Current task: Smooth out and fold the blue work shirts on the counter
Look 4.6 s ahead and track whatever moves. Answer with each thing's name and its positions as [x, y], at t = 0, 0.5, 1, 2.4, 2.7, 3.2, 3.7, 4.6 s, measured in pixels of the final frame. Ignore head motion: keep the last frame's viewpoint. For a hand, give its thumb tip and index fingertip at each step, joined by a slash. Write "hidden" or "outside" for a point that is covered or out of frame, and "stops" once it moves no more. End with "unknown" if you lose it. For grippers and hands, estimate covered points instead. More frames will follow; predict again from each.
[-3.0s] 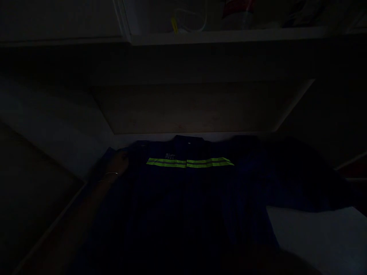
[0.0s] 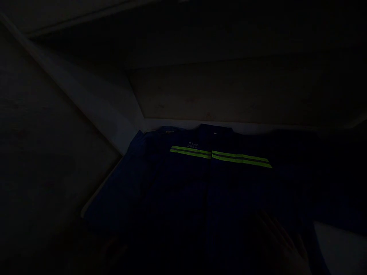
navy shirt with wide reflective stripes: [206, 206] [208, 203] [208, 201] [207, 201] [207, 198] [207, 190] [210, 194] [209, 194]
left hand: [123, 237]/[120, 228] [145, 156]/[146, 157] [161, 150]/[156, 153] [166, 140]/[166, 138] [192, 149]/[190, 146] [186, 155]/[185, 148] stops
right hand: [263, 245]/[251, 224] [259, 242]/[249, 222] [259, 238]/[249, 220] [260, 236]/[251, 219] [257, 234]/[250, 218] [289, 219]/[281, 209] [311, 179]/[314, 177] [250, 154]/[253, 146]

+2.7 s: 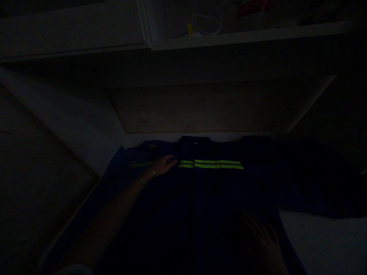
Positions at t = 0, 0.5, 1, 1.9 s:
left hand: [175, 160]/[174, 157] [171, 166]/[169, 160] stops
right hand: [240, 234]/[233, 220] [260, 212]/[254, 205] [271, 174]/[273, 172] [226, 159]/[227, 152]

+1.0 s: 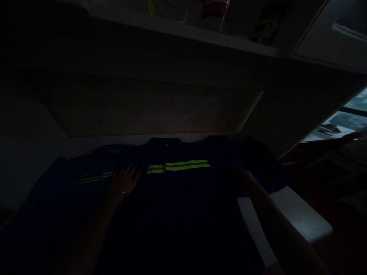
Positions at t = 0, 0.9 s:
right hand: [231, 169]/[232, 167] [195, 160]/[196, 153]

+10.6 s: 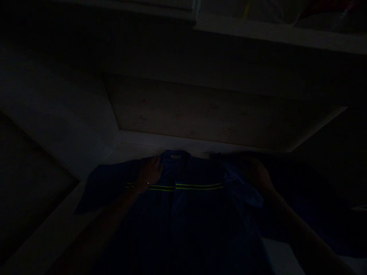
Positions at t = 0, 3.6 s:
blue shirt with thin reflective stripes: [175, 225] [176, 234]
left hand: [161, 166]/[160, 158] [149, 181]/[146, 173]
right hand: [240, 163]/[237, 159] [243, 171]/[244, 172]

